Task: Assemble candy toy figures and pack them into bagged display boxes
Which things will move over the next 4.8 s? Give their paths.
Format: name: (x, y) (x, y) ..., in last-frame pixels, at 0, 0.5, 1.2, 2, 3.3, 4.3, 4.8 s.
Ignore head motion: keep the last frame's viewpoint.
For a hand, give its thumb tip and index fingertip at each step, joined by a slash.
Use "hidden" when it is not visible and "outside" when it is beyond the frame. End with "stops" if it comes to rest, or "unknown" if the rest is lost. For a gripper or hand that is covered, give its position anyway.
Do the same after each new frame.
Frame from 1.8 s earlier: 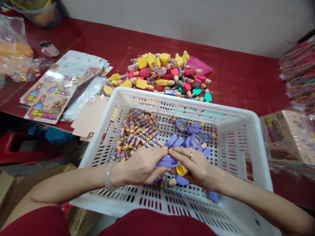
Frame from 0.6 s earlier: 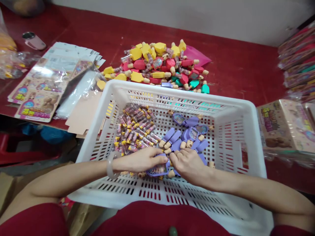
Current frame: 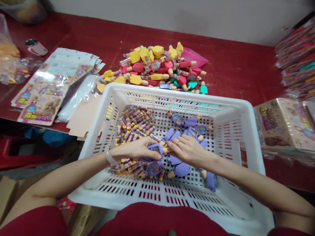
purple popsicle-shaped toy: (155, 151) (163, 117) hidden hidden hidden hidden hidden
yellow-capped candy tube: (169, 150) (178, 122) hidden hidden hidden hidden hidden
purple popsicle-shaped toy: (154, 168) (154, 168) (162, 175) (169, 168) (172, 170) (173, 184) (176, 194)
yellow-capped candy tube: hidden hidden hidden (179, 152) (180, 156) (180, 158) (180, 162)
left hand: (162, 157)/(160, 154) (160, 140)/(161, 125) (157, 183)/(162, 169) (164, 174)/(169, 155) (172, 178)/(177, 156) (168, 198)/(185, 161) (168, 211)/(188, 167)
right hand: (168, 151)/(168, 145) (175, 114)/(184, 128) (157, 138)/(157, 135) (177, 155)/(174, 153) (180, 155)/(178, 156) (178, 153)/(179, 159) (177, 156)/(179, 163)

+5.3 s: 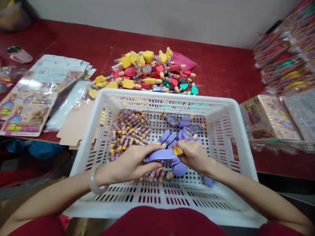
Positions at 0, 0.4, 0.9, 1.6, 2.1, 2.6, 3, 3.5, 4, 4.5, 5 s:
purple popsicle-shaped toy: (160, 156) (164, 157) (162, 166) (161, 159) (160, 159) (162, 141) (164, 129) hidden hidden hidden hidden
yellow-capped candy tube: (179, 151) (178, 156) (177, 163) (174, 158) (175, 162) (173, 161) (181, 135) hidden hidden hidden hidden
purple popsicle-shaped toy: hidden hidden hidden hidden hidden hidden hidden hidden (154, 133) (148, 121) (156, 140)
purple popsicle-shaped toy: hidden hidden hidden hidden hidden hidden hidden hidden (151, 126) (140, 118) (154, 133)
left hand: (159, 166)/(164, 148) (160, 167)/(166, 149) (166, 169)/(165, 165) (163, 164)/(163, 157) (158, 166)/(162, 158) unknown
right hand: (178, 148)/(179, 153) (180, 150)/(178, 154) (179, 157)/(178, 161) (174, 157)/(172, 153) (170, 165)/(169, 163) (174, 158)/(175, 159) (175, 140)/(178, 138) (172, 141)/(162, 134) (157, 138)/(154, 123) (157, 156)/(161, 158) (164, 154)/(166, 149)

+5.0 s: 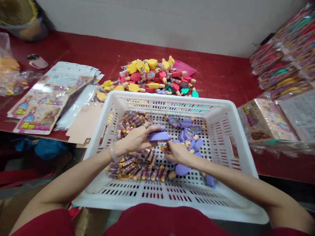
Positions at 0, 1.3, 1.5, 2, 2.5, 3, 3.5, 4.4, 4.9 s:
purple popsicle-shaped toy: (159, 137) (162, 158) (160, 157) (160, 164) (165, 166) (163, 168) (166, 171) (164, 78) (159, 87)
yellow-capped candy tube: (165, 149) (179, 157) (178, 153) (179, 159) (180, 161) (179, 165) (179, 166) (177, 84) (169, 85)
purple popsicle-shaped toy: (157, 130) (161, 143) (160, 146) (163, 152) (167, 151) (168, 152) (169, 155) (135, 107) (143, 113)
left hand: (156, 144)/(161, 127) (159, 158)/(169, 147) (162, 160)/(169, 143) (165, 168)/(171, 149) (159, 158)/(172, 145) (170, 173)/(174, 151) (160, 166)/(176, 155) (139, 108)/(134, 103) (145, 117)/(142, 111)
right hand: (166, 152)/(168, 148) (174, 151)/(174, 164) (174, 158)/(172, 153) (176, 164)/(176, 160) (176, 165)/(178, 164) (179, 162)/(181, 164) (177, 173)/(175, 170) (179, 96)/(178, 90) (152, 142)/(151, 142)

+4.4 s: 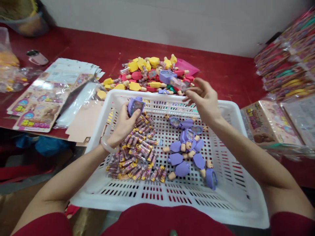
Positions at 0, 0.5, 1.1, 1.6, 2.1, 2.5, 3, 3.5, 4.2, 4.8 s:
purple popsicle-shaped toy: (166, 77) (161, 87) stops
yellow-capped candy tube: (180, 84) (172, 85) (172, 85) (172, 85) (172, 85) (172, 85) hidden hidden hidden hidden
purple popsicle-shaped toy: (136, 107) (146, 113) (154, 131) (160, 153) (161, 157) (159, 151) (167, 82) (166, 86) stops
yellow-capped candy tube: hidden hidden (168, 128) (173, 150) (172, 151) (171, 152) (177, 89) hidden hidden hidden
purple popsicle-shaped toy: (175, 122) (175, 122) (175, 122) (175, 122) (175, 122) (175, 122) (175, 122) (158, 127) (161, 138) (163, 158)
yellow-capped candy tube: hidden hidden hidden hidden hidden hidden hidden hidden (176, 139) (175, 156)
left hand: (140, 108)/(135, 102) (146, 117)/(144, 111) (158, 134)/(156, 129) (167, 154)/(164, 152) (166, 161)/(164, 158) (161, 158)/(162, 151) (152, 125)/(145, 106) (156, 132)/(153, 121) (160, 145)/(157, 139) (168, 159)/(162, 163)
right hand: (182, 96)/(181, 90) (152, 142)/(151, 142) (166, 131)/(167, 130) (174, 146)/(173, 148) (174, 157)/(173, 157) (171, 156)/(171, 155) (180, 96)/(184, 85) (166, 127)/(163, 122) (175, 143)/(172, 138) (176, 149)/(176, 154)

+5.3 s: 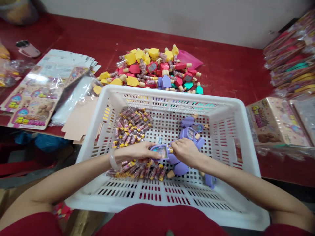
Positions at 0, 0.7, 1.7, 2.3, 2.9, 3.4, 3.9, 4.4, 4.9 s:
purple popsicle-shaped toy: (159, 152) (182, 79) (175, 84) stops
yellow-capped candy tube: (172, 150) (186, 101) hidden hidden hidden hidden hidden hidden hidden
purple popsicle-shaped toy: hidden hidden (163, 139) (165, 145) (146, 128) (148, 131) (149, 133) (155, 151) (157, 163)
yellow-capped candy tube: hidden hidden hidden hidden hidden hidden (170, 136) (171, 148) (170, 159)
purple popsicle-shaped toy: hidden hidden (158, 136) (160, 137) (137, 127) hidden hidden hidden (157, 172)
left hand: (162, 159)/(160, 156) (148, 121)/(141, 99) (162, 154)/(165, 139) (155, 154)/(161, 139) (148, 142)/(143, 127) unknown
right hand: (173, 152)/(173, 152) (182, 118)/(180, 110) (161, 151)/(159, 128) (161, 153)/(164, 123) (165, 160)/(161, 156) unknown

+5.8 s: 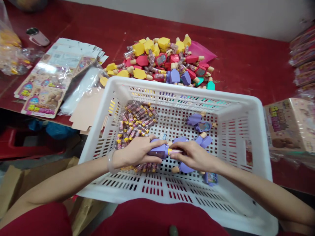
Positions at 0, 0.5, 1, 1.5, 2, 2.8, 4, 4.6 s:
purple popsicle-shaped toy: (158, 151) (157, 147) (201, 68) (209, 88) stops
yellow-capped candy tube: (175, 152) (174, 147) (201, 93) hidden hidden hidden hidden hidden
purple popsicle-shaped toy: (156, 144) (149, 128) (142, 113) (146, 115) (158, 147) (161, 160) (162, 155) (168, 75)
yellow-capped candy tube: hidden hidden hidden hidden (176, 149) (176, 160) (176, 156) hidden
left hand: (161, 162)/(167, 143) (161, 158)/(164, 137) (145, 116)/(139, 100) (146, 122)/(144, 106) (163, 154)/(163, 146) (166, 164)/(166, 159) (163, 165)/(164, 153) (187, 126)/(186, 115)
right hand: (170, 155)/(170, 152) (173, 149)/(171, 146) (205, 110)/(201, 95) (157, 148)/(157, 147) (175, 150)/(174, 147) (176, 159)/(176, 158) (176, 156)/(179, 156) (215, 109)/(219, 100)

